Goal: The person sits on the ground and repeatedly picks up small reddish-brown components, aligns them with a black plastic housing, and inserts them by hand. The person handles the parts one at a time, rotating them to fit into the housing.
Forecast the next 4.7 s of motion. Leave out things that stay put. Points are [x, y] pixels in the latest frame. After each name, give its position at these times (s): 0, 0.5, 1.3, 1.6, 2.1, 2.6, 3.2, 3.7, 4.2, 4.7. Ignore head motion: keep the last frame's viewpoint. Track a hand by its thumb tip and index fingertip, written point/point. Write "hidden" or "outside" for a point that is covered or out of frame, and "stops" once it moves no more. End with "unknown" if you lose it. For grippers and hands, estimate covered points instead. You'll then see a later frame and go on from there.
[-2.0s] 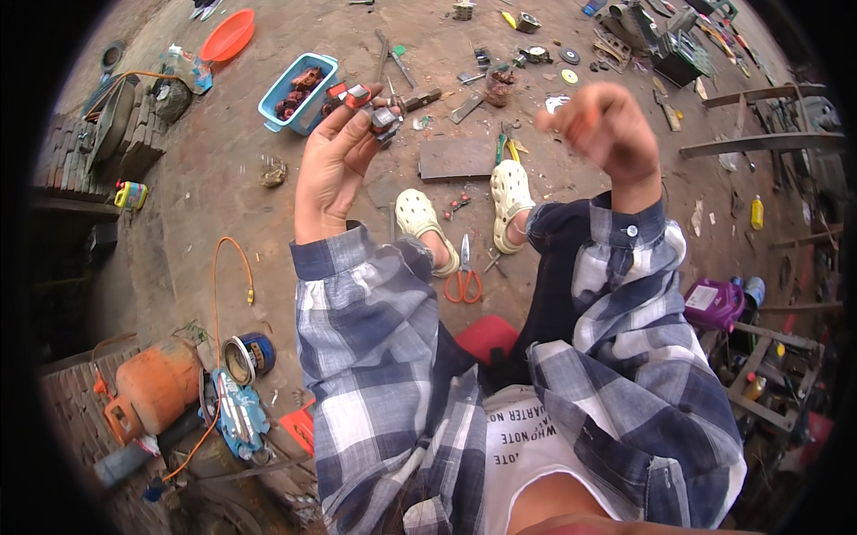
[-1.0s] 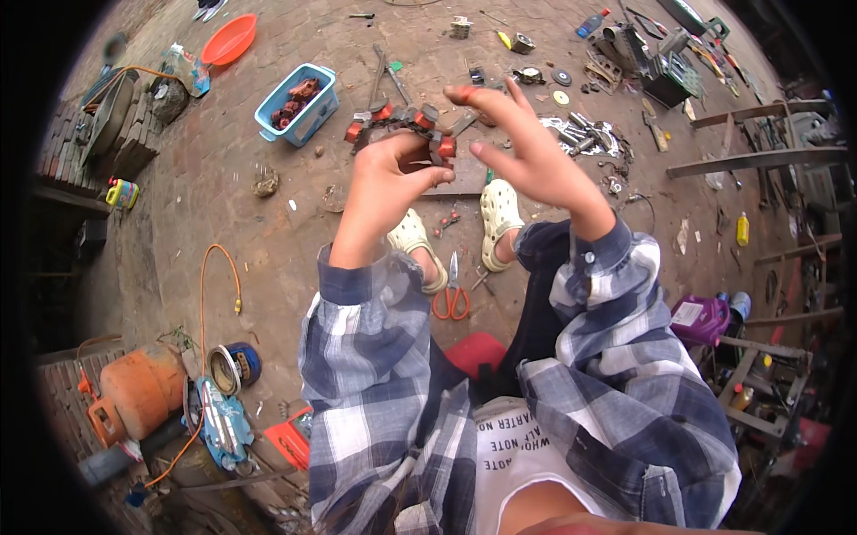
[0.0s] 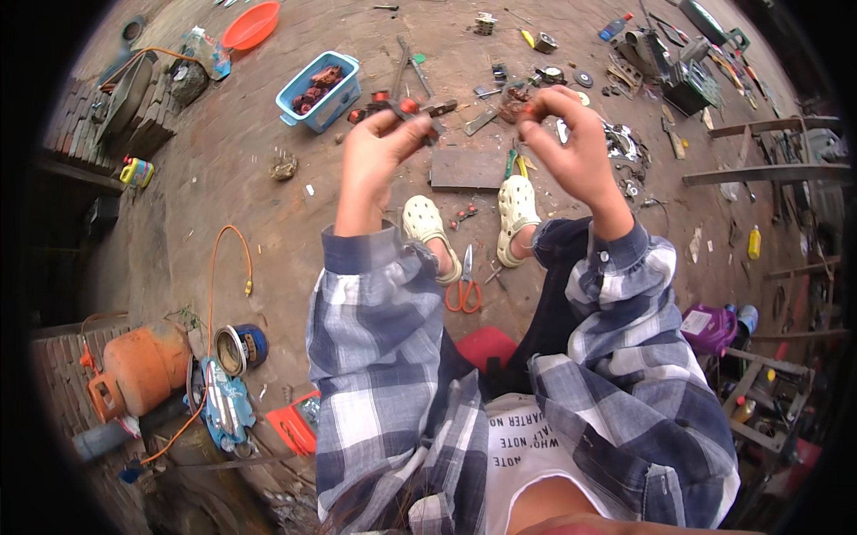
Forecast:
curved stator segment with copper coils: [395, 108] [409, 114] [393, 108] [373, 99] [396, 109] [394, 114] [370, 104] [385, 97] [429, 104] [424, 110]
coil of thin copper wire: [530, 111] [544, 99] [634, 201] [645, 93] [699, 130] [676, 62] [618, 56] [547, 139] [517, 89] [544, 84]
left hand: [427, 122]/[424, 113] [447, 157]/[428, 148] [435, 128]/[427, 120] [381, 113]/[386, 91] [420, 125]/[415, 119] [425, 149]/[424, 115] [397, 122]/[391, 98] [431, 131]/[424, 101] [479, 152]/[470, 123] [472, 160]/[465, 145]
right hand: [528, 121]/[531, 115] [559, 109]/[543, 120] [691, 186]/[654, 187] [690, 99]/[668, 100] [754, 157]/[725, 158] [691, 88]/[683, 51] [687, 101]/[628, 60] [558, 147]/[569, 162] [520, 106]/[516, 96] [541, 94]/[542, 89]

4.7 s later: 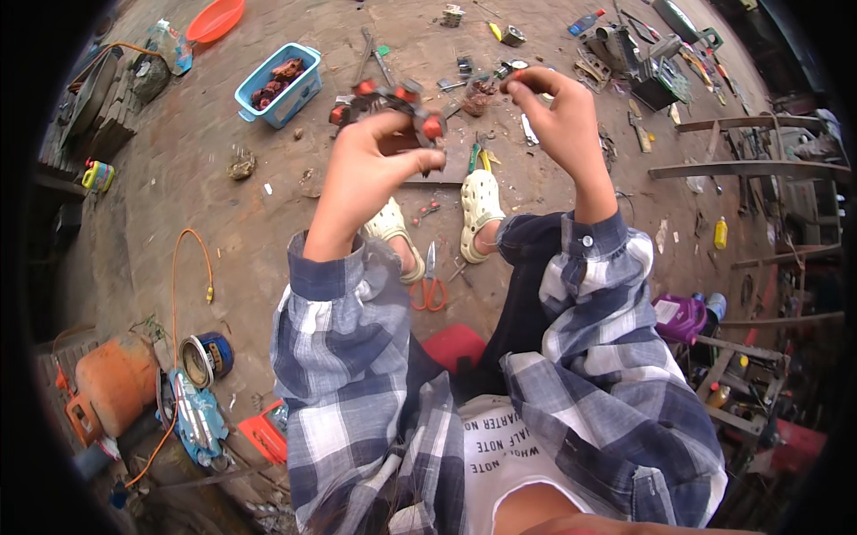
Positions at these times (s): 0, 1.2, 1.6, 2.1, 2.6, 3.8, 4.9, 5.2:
curved stator segment with copper coils: [388, 103] [333, 87] [315, 88] [396, 97] [404, 97] [384, 114] [388, 95] [387, 118]
coil of thin copper wire: [517, 78] [613, 70] [519, 184] [552, 45] [549, 51] [479, 162] [591, 57] [607, 88]
left hand: [439, 157]/[432, 140] [333, 102]/[343, 77] [335, 99]/[334, 75] [420, 148]/[421, 109] [431, 156]/[437, 114] [431, 151]/[424, 136] [408, 144]/[416, 113] [414, 167]/[407, 149]
right hand: [514, 88]/[514, 83] [587, 76]/[585, 71] [544, 186]/[537, 188] [530, 97]/[534, 57] [570, 84]/[531, 55] [492, 167]/[483, 171] [631, 65]/[625, 57] [639, 121]/[609, 116]

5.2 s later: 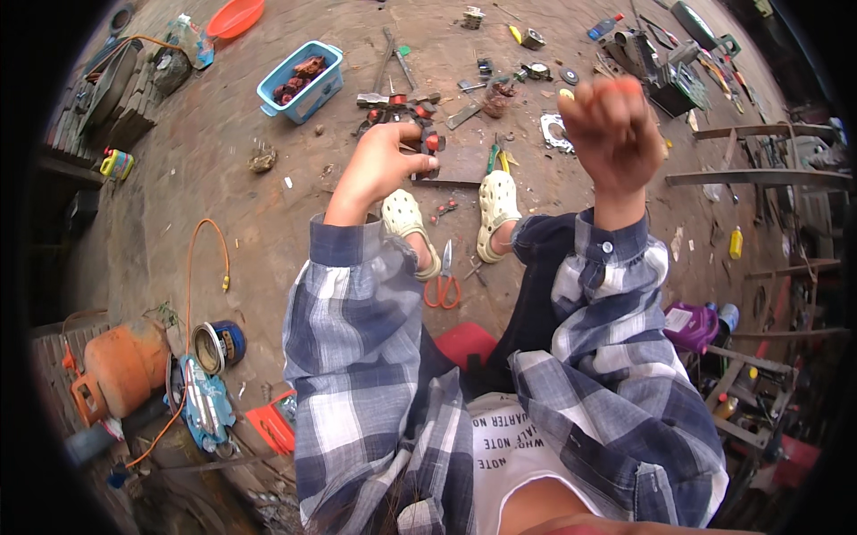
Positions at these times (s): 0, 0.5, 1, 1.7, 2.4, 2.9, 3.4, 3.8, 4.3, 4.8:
curved stator segment with copper coils: [404, 115] [358, 91] [374, 94] [302, 113] [351, 84] [383, 79] [457, 101] [444, 95] [454, 99] [443, 108]
coil of thin copper wire: [619, 88] [604, 139] [642, 66] [675, 87] [608, 82] [591, 80] [590, 71] [588, 74] [574, 75] [565, 63]
left hand: [431, 164]/[424, 147] [407, 116]/[389, 105] [386, 113]/[386, 97] [340, 117]/[326, 122] [359, 98]/[361, 78] [411, 99]/[409, 89] [498, 129]/[485, 121] [490, 117]/[475, 110] [484, 113]/[483, 115] [474, 118]/[473, 121]
right hand: [651, 121]/[621, 116] [651, 168]/[626, 183] [677, 81]/[679, 79] [710, 101]/[711, 92] [643, 88]/[633, 80] [633, 87]/[621, 78] [632, 77]/[624, 67] [631, 81]/[622, 70] [614, 76]/[602, 73] [629, 81]/[570, 45]

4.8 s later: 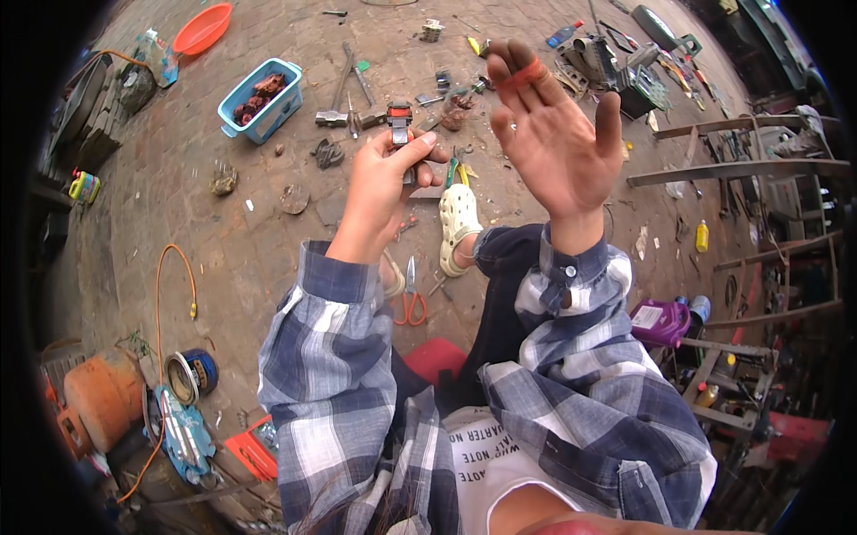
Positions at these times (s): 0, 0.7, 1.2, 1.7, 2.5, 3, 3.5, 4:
curved stator segment with copper coils: [400, 126] [384, 117] [392, 114] [389, 110] [384, 103] [381, 106] [377, 114] [373, 109]
coil of thin copper wire: [524, 75] [505, 94] [483, 103] [454, 156] [477, 116] [469, 108] [464, 125] [461, 124]
right hand: [590, 91]/[529, 57] [517, 136]/[498, 124] [494, 117]/[464, 105] [449, 146]/[454, 167] [503, 92]/[484, 119] [460, 138]/[454, 122] [453, 149]/[454, 139] [446, 152]/[448, 140]

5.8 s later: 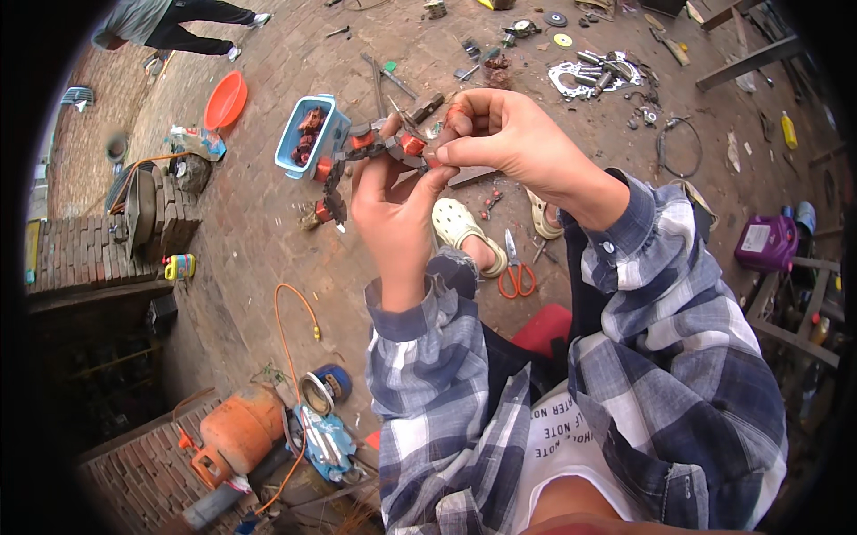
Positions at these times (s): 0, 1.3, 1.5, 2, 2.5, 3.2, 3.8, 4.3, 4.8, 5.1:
curved stator segment with copper coils: [368, 144] [401, 172] [408, 163] [390, 171] [420, 195] [420, 188] [383, 172] [401, 175] [419, 163] [419, 162]
coil of thin copper wire: [457, 112] [485, 92] [479, 95] [477, 95] [457, 128] [475, 174] [484, 115] [474, 145] [471, 123] [439, 117]
left hand: [445, 168]/[397, 122] [457, 225]/[438, 146] [468, 226]/[454, 150] [430, 231]/[427, 156] [439, 265]/[452, 206] [437, 241]/[448, 196] [413, 217]/[413, 166] [429, 238]/[439, 170] [445, 215]/[454, 159] [439, 209]/[450, 154]
right hand: [445, 151]/[454, 141] [484, 129]/[502, 110] [483, 130]/[487, 114] [478, 114]/[475, 113] [469, 139]/[455, 145] [482, 183]/[480, 188] [493, 103]/[476, 123] [480, 152]/[473, 159] [475, 96]/[442, 110] [449, 135]/[436, 132]

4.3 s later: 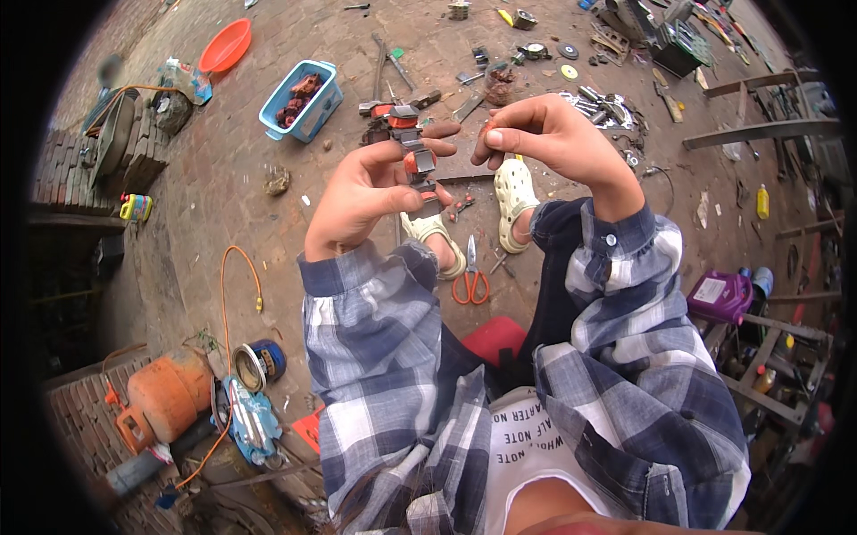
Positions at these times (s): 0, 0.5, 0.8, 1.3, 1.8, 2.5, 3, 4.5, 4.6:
curved stator segment with copper coils: [411, 140] [431, 134] [432, 132] [417, 137] [410, 132] [382, 114] [386, 132] [406, 120] [385, 115]
coil of thin copper wire: [486, 132] [491, 111] [465, 96] [455, 112] [467, 130] [468, 115] [470, 121] [521, 73] [509, 80]
left hand: [426, 208]/[446, 147] [447, 189]/[462, 141] [445, 179]/[460, 135] [426, 189]/[447, 146] [434, 184]/[443, 136] [445, 146]/[434, 108] [443, 140]/[429, 124] [430, 141]/[429, 110] [406, 126]/[408, 103]
right hand: [492, 139]/[480, 146] [504, 86]/[466, 91] [469, 114]/[457, 108] [474, 135]/[462, 123] [473, 130]/[467, 142] [473, 112]/[458, 122] [468, 129]/[462, 128] [544, 63]/[516, 70] [532, 74]/[505, 82]

